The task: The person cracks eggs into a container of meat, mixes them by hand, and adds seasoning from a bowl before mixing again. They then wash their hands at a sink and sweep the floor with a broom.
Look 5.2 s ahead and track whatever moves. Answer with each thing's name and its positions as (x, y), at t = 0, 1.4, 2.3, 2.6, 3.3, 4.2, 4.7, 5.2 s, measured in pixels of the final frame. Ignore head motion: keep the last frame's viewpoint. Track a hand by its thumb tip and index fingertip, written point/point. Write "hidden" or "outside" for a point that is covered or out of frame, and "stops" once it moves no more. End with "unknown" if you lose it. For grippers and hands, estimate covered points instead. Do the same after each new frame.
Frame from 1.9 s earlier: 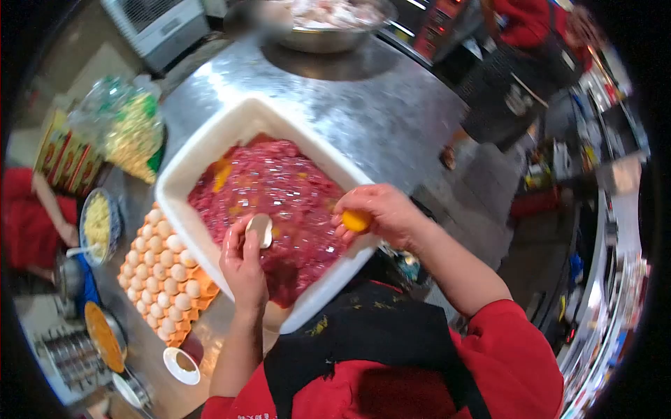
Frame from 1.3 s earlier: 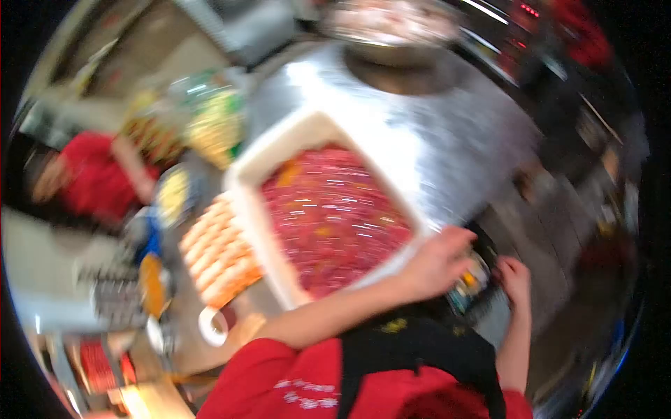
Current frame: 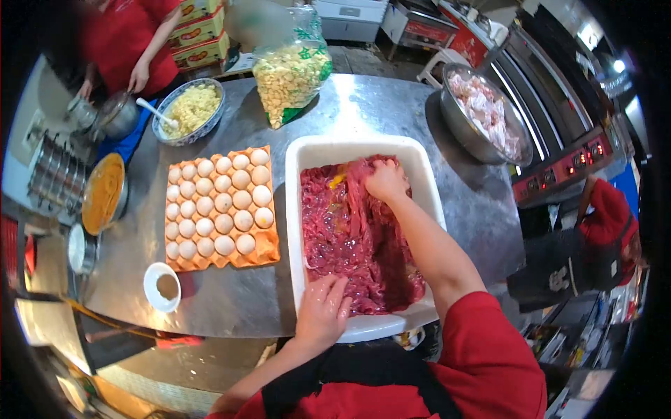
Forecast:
sliced raw red meat: (356, 237) (365, 233) (363, 225) (349, 238) (353, 222) (349, 225) (359, 246) (348, 227)
left hand: (346, 300)/(345, 280) (346, 299)/(346, 288) (347, 298)/(347, 288) (332, 297)/(335, 291) (360, 260)/(337, 256) (373, 278)/(344, 266) (378, 194)/(367, 181) (376, 269)/(366, 266)
right hand: (369, 178)/(373, 164) (361, 307)/(349, 282) (390, 293)/(378, 261) (343, 213)/(348, 187) (359, 276)/(369, 241) (370, 298)/(396, 256) (379, 197)/(376, 168) (352, 297)/(371, 265)

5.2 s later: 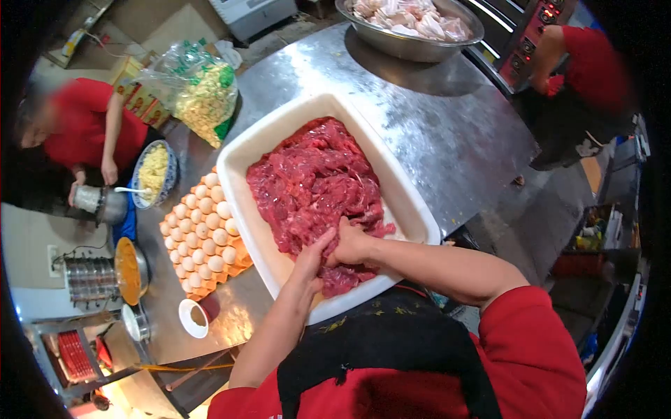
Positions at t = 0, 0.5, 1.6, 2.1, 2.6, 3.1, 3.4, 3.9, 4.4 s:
sliced raw red meat: (318, 196) (323, 202) (303, 207) (315, 216) (327, 217) (325, 214) (326, 222) (316, 218) (306, 203)
left hand: (334, 230)/(336, 228) (322, 244)/(305, 221) (258, 218)/(252, 204) (271, 215)/(256, 194) (298, 169)/(287, 163) (348, 257)/(328, 240) (297, 218)/(312, 216) (280, 199)/(281, 193) (272, 217)/(296, 214)
right hand: (328, 264)/(344, 224) (299, 160)/(296, 138) (354, 260)/(346, 247) (306, 175)/(299, 153) (366, 223)/(336, 210) (305, 177)/(294, 164) (298, 216)/(313, 207) (291, 149)/(294, 138) (288, 249)/(279, 207)

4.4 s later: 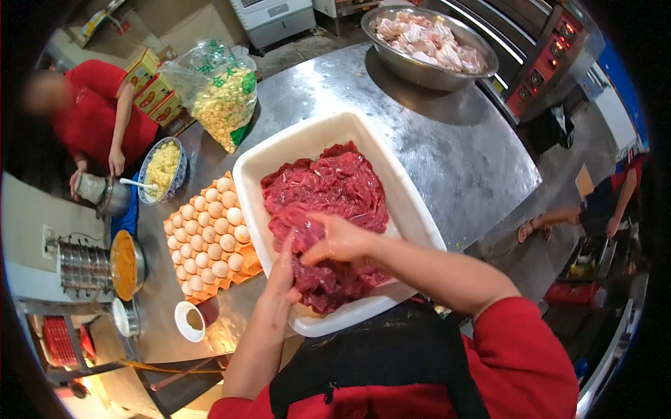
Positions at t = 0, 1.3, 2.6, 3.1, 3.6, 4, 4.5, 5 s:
sliced raw red meat: (325, 218) (337, 220) (334, 225) (329, 240) (332, 219) (330, 222) (330, 221) (329, 233)
left hand: (291, 228)/(312, 227) (362, 277)/(357, 251) (327, 279)/(304, 253) (276, 205)/(295, 196) (301, 239)/(283, 219) (302, 258)/(280, 241) (272, 251)/(250, 243) (272, 250)/(262, 251)
right hand: (305, 261)/(297, 219) (320, 171)/(310, 155) (374, 231)/(377, 185) (293, 204)/(279, 182) (349, 299)/(335, 290) (311, 204)/(306, 182) (370, 201)/(355, 180) (340, 288)/(322, 268)

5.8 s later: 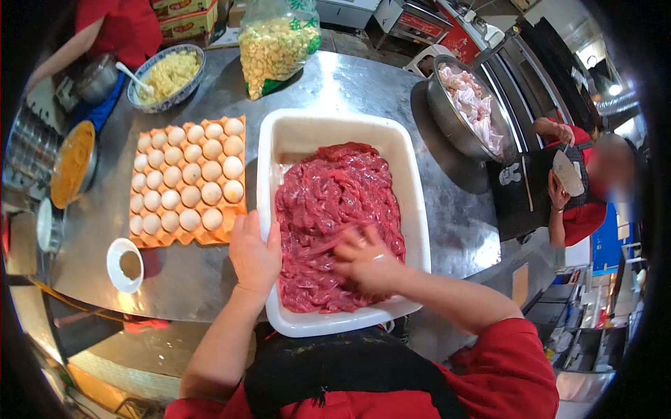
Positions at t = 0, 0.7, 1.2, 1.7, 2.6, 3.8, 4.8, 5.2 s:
right hand: (355, 278)/(340, 267) (377, 276)/(367, 266) (306, 291)/(298, 279) (294, 209)/(297, 183) (341, 284)/(334, 279) (310, 202)/(300, 202) (313, 155)/(327, 144) (373, 267)/(361, 255)

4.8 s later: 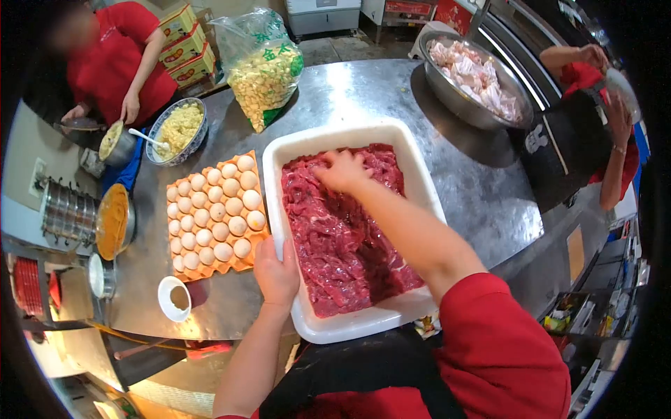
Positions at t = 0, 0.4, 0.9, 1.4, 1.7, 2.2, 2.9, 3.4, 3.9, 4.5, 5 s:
sliced raw red meat: (346, 233) (352, 229) (355, 234) (352, 239) (362, 233) (353, 227) (353, 227) (347, 228) (358, 238) (345, 228) (351, 227)
right hand: (317, 172)/(330, 157) (397, 267)/(384, 258) (315, 263)/(320, 240) (301, 167)/(309, 166) (344, 290)/(336, 279) (297, 235)/(296, 203) (319, 256)/(309, 230) (354, 228)/(357, 203) (362, 198)/(354, 171) (325, 194)/(322, 190) (314, 291)/(309, 268)

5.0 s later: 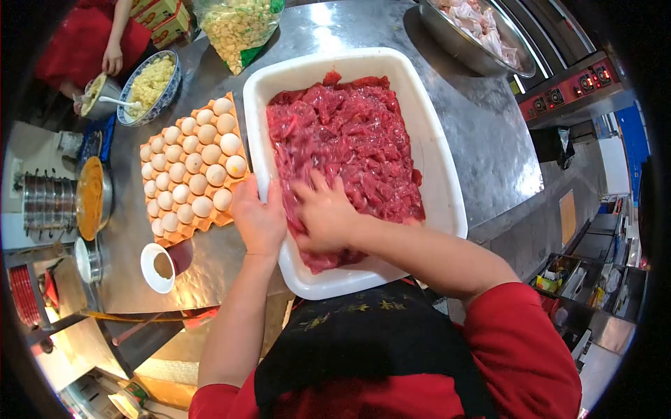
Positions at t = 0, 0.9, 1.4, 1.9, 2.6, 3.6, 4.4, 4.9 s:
sliced raw red meat: (344, 166) (346, 168) (348, 163) (345, 162) (341, 170) (347, 168) (348, 166) (340, 178)
right hand: (305, 241)/(299, 216) (399, 210)/(381, 203) (343, 266)/(325, 254) (308, 196)/(297, 172) (342, 176)/(338, 162) (373, 175)/(372, 171) (358, 248)/(358, 244) (305, 108)/(311, 111)

